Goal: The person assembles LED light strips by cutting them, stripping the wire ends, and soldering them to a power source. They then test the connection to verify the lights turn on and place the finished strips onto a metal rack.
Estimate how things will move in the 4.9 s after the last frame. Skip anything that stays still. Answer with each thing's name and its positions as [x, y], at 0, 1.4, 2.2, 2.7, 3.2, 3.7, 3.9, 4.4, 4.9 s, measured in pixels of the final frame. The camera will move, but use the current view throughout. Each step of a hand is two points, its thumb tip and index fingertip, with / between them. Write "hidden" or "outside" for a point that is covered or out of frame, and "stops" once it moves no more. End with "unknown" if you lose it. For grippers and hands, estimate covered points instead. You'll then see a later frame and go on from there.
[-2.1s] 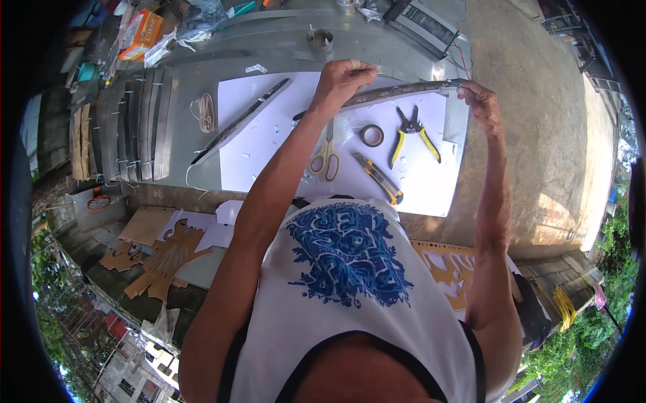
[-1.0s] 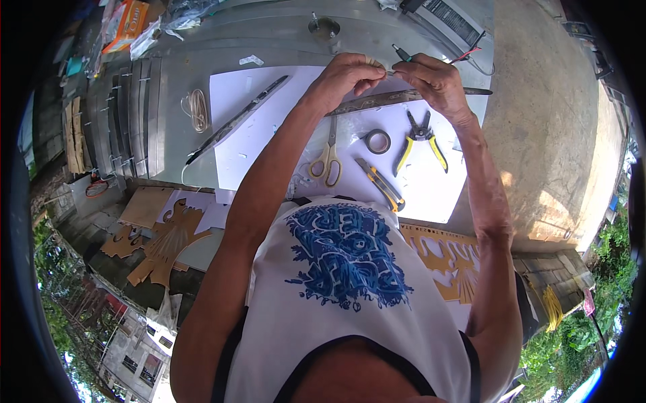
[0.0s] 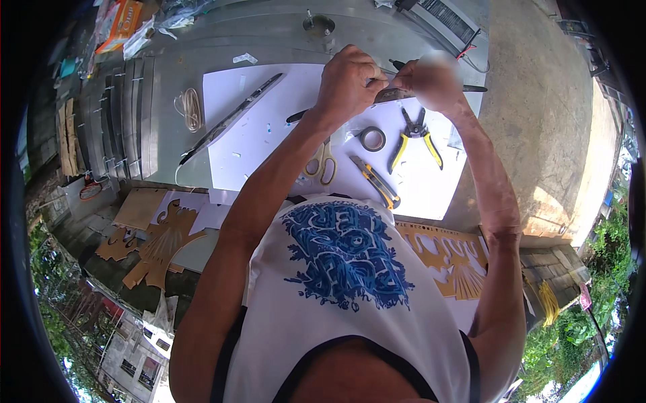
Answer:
test probe with red and black leads: [400, 65] [403, 69] [399, 76] [399, 82] [404, 84] [399, 75] [399, 73] [413, 54] [405, 68]
left hand: [385, 81]/[384, 75] [377, 80]/[376, 72] [377, 80]/[379, 72] [380, 83]/[382, 76] [385, 87]/[386, 81] [373, 81]/[376, 74] [371, 78]/[374, 72] [338, 69]/[331, 46] [328, 122]/[323, 103]
right hand: [398, 80]/[397, 80] [407, 74]/[402, 61] [395, 90]/[389, 70] [394, 94]/[389, 75] [396, 86]/[394, 77] [385, 79]/[383, 71] [384, 77]/[382, 70] [410, 62]/[402, 46] [399, 110]/[394, 84]

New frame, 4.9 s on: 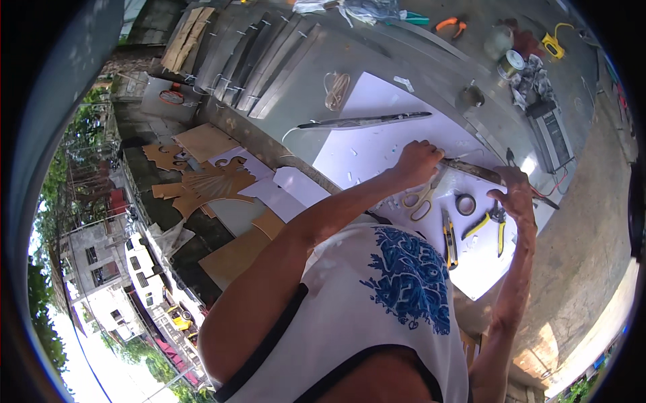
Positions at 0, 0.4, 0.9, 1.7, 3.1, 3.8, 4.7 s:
dark slat with wired LEDs: [482, 172] [473, 185] [400, 140] [201, 66] [220, 55] stops
left hand: [435, 173]/[440, 156] [427, 188]/[425, 171] [354, 184]/[349, 166] [206, 98]/[205, 103] [222, 87]/[217, 88] [219, 90]/[221, 88] [315, 401]/[345, 379]
right hand: [492, 192]/[498, 170] [483, 193]/[487, 179] [416, 148]/[388, 131] [338, 137]/[331, 123] [317, 129]/[315, 117] [305, 148]/[303, 139] [303, 185]/[304, 183]

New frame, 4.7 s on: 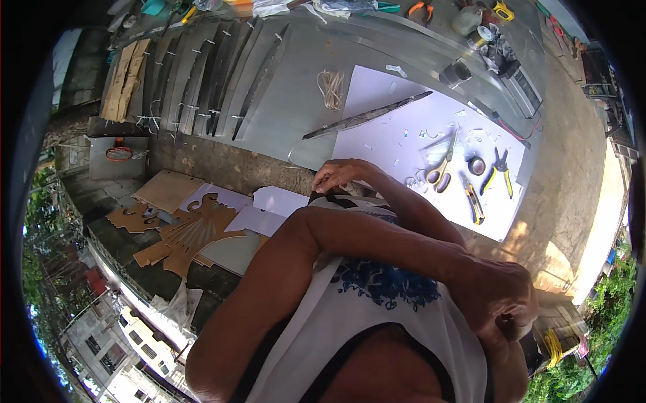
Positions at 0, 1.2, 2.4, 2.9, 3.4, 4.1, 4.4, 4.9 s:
dark slat with wired LEDs: [368, 115] [367, 114] [315, 114] [182, 114] [179, 90] [181, 93] [187, 91] [194, 86]
dark slat with wired LEDs: [192, 78] [192, 78] [192, 78] [192, 78] [192, 90] [177, 88] [171, 90] [171, 91]
left hand: [491, 361]/[495, 332] [498, 331]/[515, 309] [277, 183]/[239, 164] [185, 169]/[180, 159] [196, 128]/[187, 126] [183, 120]/[181, 123] [172, 119]/[170, 122] [189, 111]/[188, 112]
right hand: [318, 192]/[313, 190] [366, 126]/[356, 111] [331, 109]/[310, 107] [199, 93]/[182, 103] [193, 72]/[179, 83] [194, 82]/[186, 90] [201, 82]/[192, 89] [210, 77]/[198, 85]

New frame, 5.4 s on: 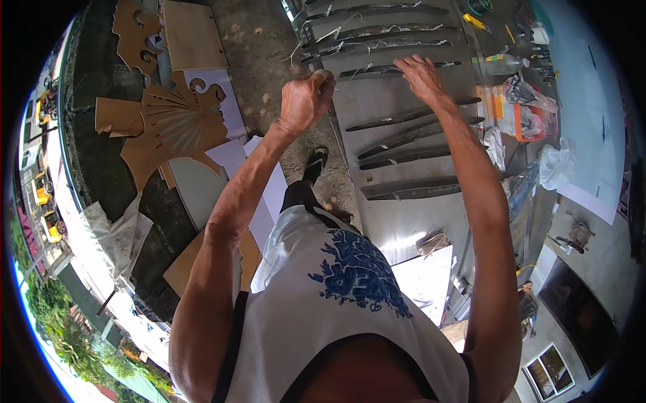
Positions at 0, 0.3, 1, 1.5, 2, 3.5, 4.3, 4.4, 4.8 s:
plain dark slat: [409, 116] [410, 115] [432, 124] [427, 265] stops
left hand: [331, 85]/[328, 79] [352, 140]/[353, 119] [354, 139]/[356, 129] [366, 273]/[373, 266] [378, 272]/[380, 266] [423, 282]/[426, 275] [387, 310]/[390, 304] [387, 308]/[389, 302] [383, 295]/[384, 290]
right hand: [413, 75]/[397, 61] [421, 112]/[410, 98] [429, 131]/[426, 127] [416, 269]/[418, 269] [425, 273]/[427, 268] [399, 319]/[402, 316] [422, 319]/[423, 316] [422, 316]/[423, 313] [412, 312]/[413, 309]

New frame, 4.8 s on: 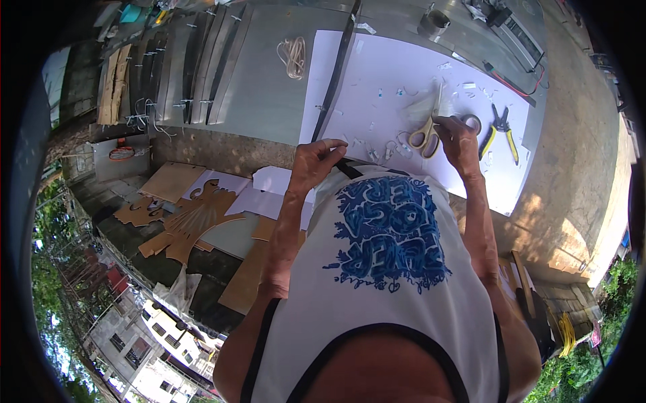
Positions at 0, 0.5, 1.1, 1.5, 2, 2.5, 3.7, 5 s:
thin white LED string: [389, 151] [388, 158] [413, 68] [399, 85] [400, 105] [348, 84] [338, 72] [342, 72]
left hand: [344, 151]/[345, 145] [372, 156]/[373, 147] [344, 61]/[352, 64] [317, 56]/[323, 47] [387, 131]/[392, 128] [303, 126]/[316, 120] [300, 135]/[297, 114] [318, 132]/[317, 123]
right hand: [438, 128]/[436, 122] [408, 147]/[404, 139] [462, 84]/[459, 73] [434, 116]/[427, 112] [424, 86]/[416, 85] [404, 37]/[391, 34] [378, 20]/[369, 17] outside

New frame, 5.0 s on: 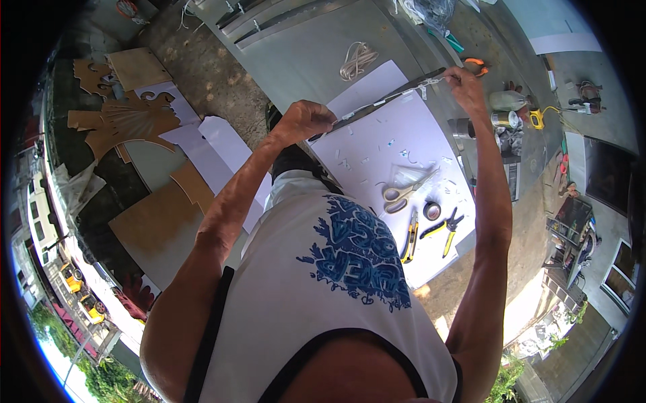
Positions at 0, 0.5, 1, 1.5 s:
plain dark slat: [378, 104] [394, 96] stops
thin white LED string: [384, 102] [398, 95] stops

